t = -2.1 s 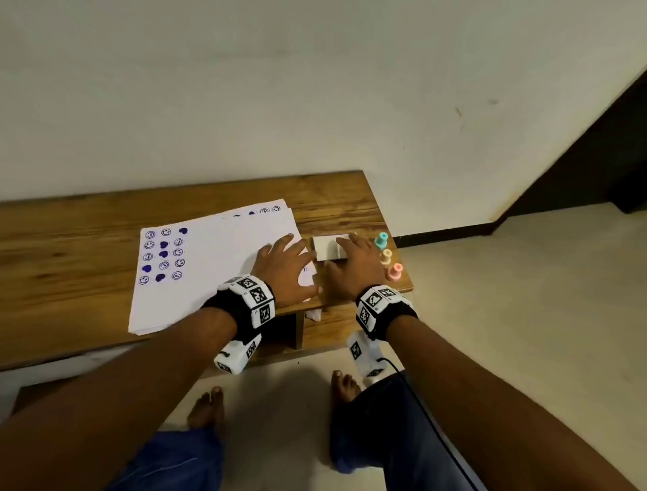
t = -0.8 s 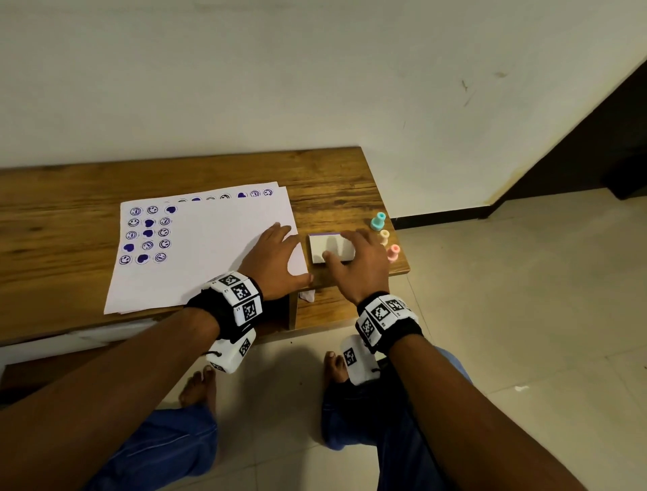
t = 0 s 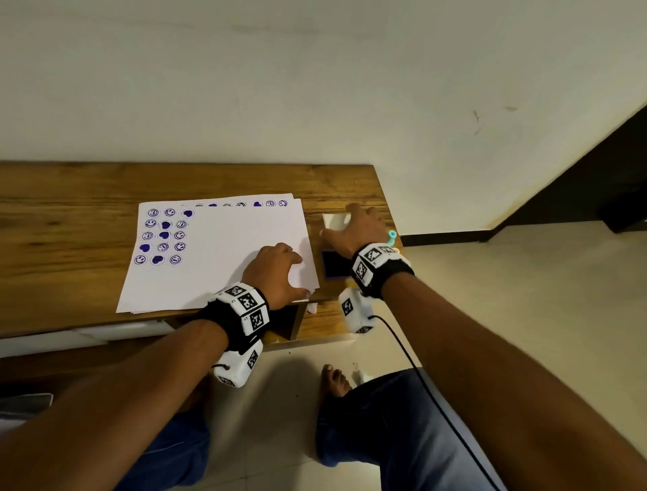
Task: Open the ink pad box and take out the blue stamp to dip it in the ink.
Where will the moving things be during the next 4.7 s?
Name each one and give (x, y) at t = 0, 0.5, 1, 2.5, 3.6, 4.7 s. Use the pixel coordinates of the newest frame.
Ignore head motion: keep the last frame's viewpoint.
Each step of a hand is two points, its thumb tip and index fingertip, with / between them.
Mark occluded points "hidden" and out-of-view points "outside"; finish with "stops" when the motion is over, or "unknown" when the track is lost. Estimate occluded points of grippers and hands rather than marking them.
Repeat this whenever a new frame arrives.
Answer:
blue stamp: (391, 237) (391, 237) hidden (346, 246) (348, 248) (337, 259)
blue stamp cap: hidden hidden hidden (291, 270) (323, 199) (319, 203)
left hand: (313, 291)/(300, 257) (313, 288)/(299, 254) (320, 277)/(308, 246) (296, 275)/(291, 255) (328, 201)/(326, 192) (333, 279)/(327, 245)
right hand: (320, 232)/(350, 212) (323, 223)/(348, 207) (384, 234)/(387, 236) (342, 243)/(352, 224) (340, 248)/(347, 238) (335, 258)/(337, 246)

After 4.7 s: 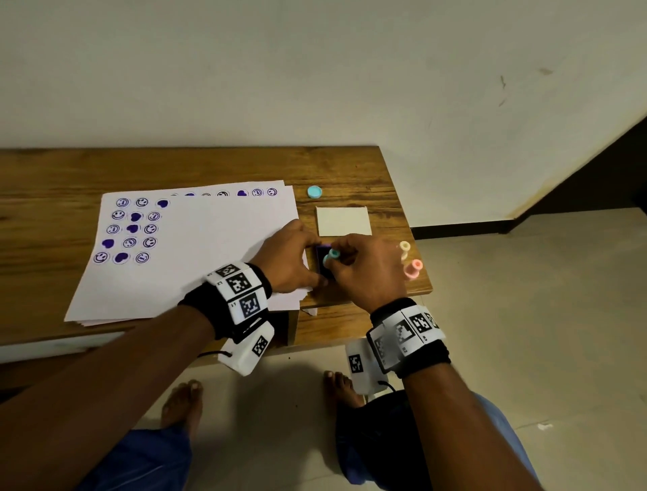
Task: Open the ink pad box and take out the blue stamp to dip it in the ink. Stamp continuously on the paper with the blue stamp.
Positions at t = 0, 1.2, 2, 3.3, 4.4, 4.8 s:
blue stamp: (332, 257) (287, 246) (236, 265) (101, 274) (143, 263) (192, 270)
left hand: (329, 281)/(323, 241) (202, 303)/(192, 284) (164, 288)/(152, 265) (113, 307)/(80, 281) (112, 307)/(78, 277) (106, 304)/(81, 281)
right hand: (330, 257)/(333, 242) (283, 248)/(294, 232) (232, 273)/(240, 247) (91, 281)/(99, 263) (135, 270)/(143, 253) (184, 275)/(194, 252)

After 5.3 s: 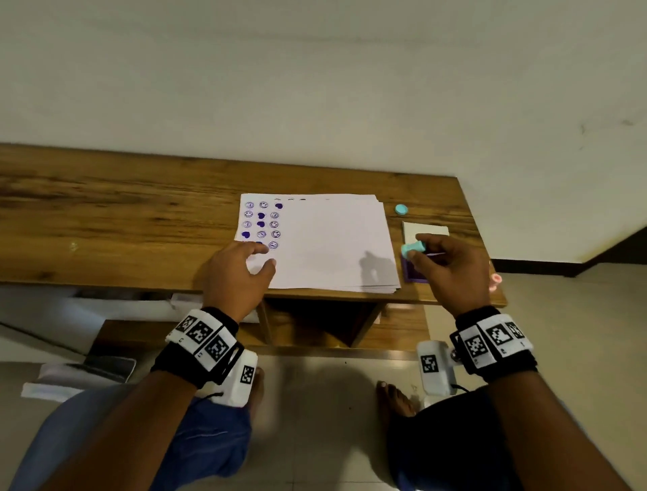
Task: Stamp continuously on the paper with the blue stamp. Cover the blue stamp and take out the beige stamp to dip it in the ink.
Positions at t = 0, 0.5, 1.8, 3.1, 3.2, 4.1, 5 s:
blue stamp: (412, 249) (445, 247) (378, 246) (358, 245) (358, 246) (405, 197) (404, 203)
blue stamp cap: (401, 210) (401, 210) (355, 271) (350, 249) (349, 249) hidden hidden
left hand: (275, 260)/(268, 248) (404, 223)/(406, 209) (369, 277)/(356, 253) (363, 254)/(345, 244) (362, 255)/(345, 245) (366, 270)/(362, 254) (394, 276)/(393, 273)
right hand: (409, 252)/(414, 238) (443, 247)/(448, 232) (375, 246)/(381, 231) (363, 245)/(358, 241) (361, 247)/(357, 245) (401, 203)/(406, 194) (471, 261)/(480, 256)

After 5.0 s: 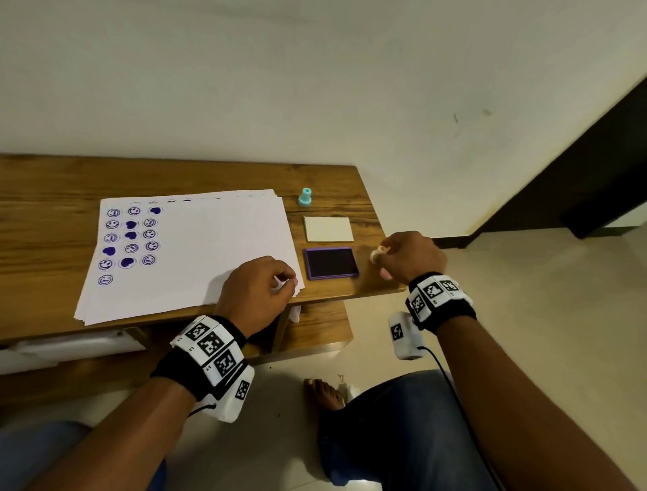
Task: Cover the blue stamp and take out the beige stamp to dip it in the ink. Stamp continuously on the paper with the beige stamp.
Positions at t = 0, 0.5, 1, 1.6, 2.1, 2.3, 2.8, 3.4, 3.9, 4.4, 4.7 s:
beige stamp: (378, 254) (313, 260) (299, 254) (329, 244) (335, 242) (334, 240) (337, 240) (326, 254) (321, 254) (324, 239) (228, 261)
beige stamp cap: hidden (304, 264) (288, 258) (275, 260) (328, 195) (327, 198) (327, 206) stops
left hand: (296, 278)/(295, 274) (309, 272)/(305, 245) (293, 262)/(288, 242) (281, 265)/(275, 245) (334, 200)/(330, 188) (337, 201)/(332, 194) (337, 206)/(328, 193) (315, 282)/(308, 246) (317, 283)/(309, 253) (215, 266)/(200, 247) (144, 287)/(105, 273)
right hand: (373, 251)/(381, 245) (310, 262)/(315, 256) (301, 251)/(300, 249) (330, 238)/(337, 228) (330, 238)/(333, 229) (329, 239)/(329, 231) (331, 239)/(335, 229) (322, 252)/(326, 243) (320, 255)/(322, 254) (320, 235)/(328, 224) (225, 263)/(232, 248)

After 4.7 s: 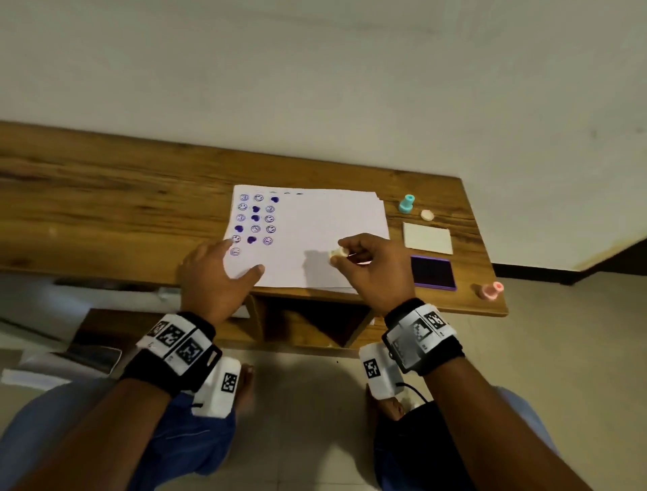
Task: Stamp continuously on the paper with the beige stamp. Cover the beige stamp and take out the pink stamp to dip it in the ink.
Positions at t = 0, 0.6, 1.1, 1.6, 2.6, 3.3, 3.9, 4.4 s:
beige stamp: (339, 253) (247, 238) (239, 247) (239, 247) (317, 255) (454, 248) (484, 244) (481, 240)
left hand: (265, 264)/(235, 246) (251, 271)/(224, 250) (252, 270)/(226, 249) (249, 272)/(227, 251) (249, 266)/(233, 259) (391, 245)/(393, 234) (434, 219)/(441, 217) (432, 234)/(440, 219)
right hand: (334, 255)/(340, 242) (248, 240)/(254, 231) (245, 246)/(247, 237) (237, 253)/(245, 241) (317, 255)/(326, 242) (440, 245)/(445, 234) (466, 241)/(471, 232) (462, 237)/(470, 226)

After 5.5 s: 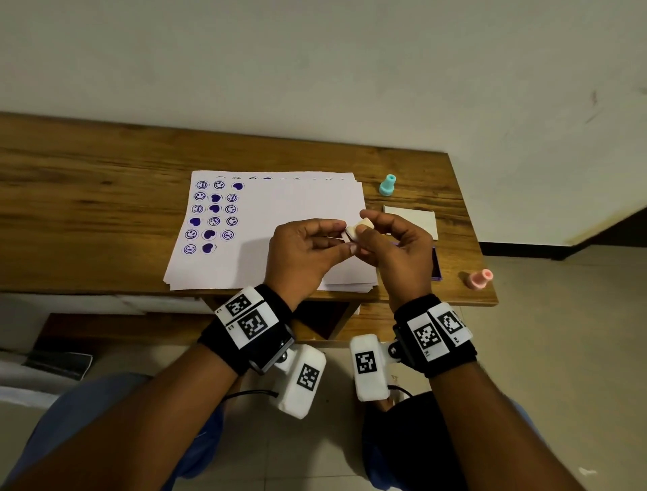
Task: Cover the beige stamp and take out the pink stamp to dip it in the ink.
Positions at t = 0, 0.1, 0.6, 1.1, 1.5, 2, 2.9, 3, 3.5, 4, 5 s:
beige stamp: (362, 227) (363, 227) (358, 228) (360, 235) (414, 187) (403, 190) stops
pink stamp: (479, 278) (479, 278) (479, 278) (479, 278) (479, 278) (479, 278) (482, 275) (477, 266) (392, 256) (448, 233) (404, 257)
left hand: (353, 244)/(344, 221) (355, 242)/(344, 219) (351, 240)/(341, 220) (359, 245)/(346, 221) (358, 272)/(352, 248) (357, 265)/(350, 249) (394, 292)/(398, 285) (393, 288)/(397, 276) (387, 269)/(390, 240) (388, 257)/(382, 236) (394, 272)/(386, 253)
right hand: (361, 227)/(363, 211) (363, 227)/(363, 212) (358, 231)/(358, 219) (358, 236)/(364, 224) (409, 187)/(416, 176) (397, 195)/(403, 183) (475, 272)/(481, 265) (471, 265)/(475, 261) (391, 256)/(388, 252) (451, 234)/(446, 235) (402, 255)/(406, 253)

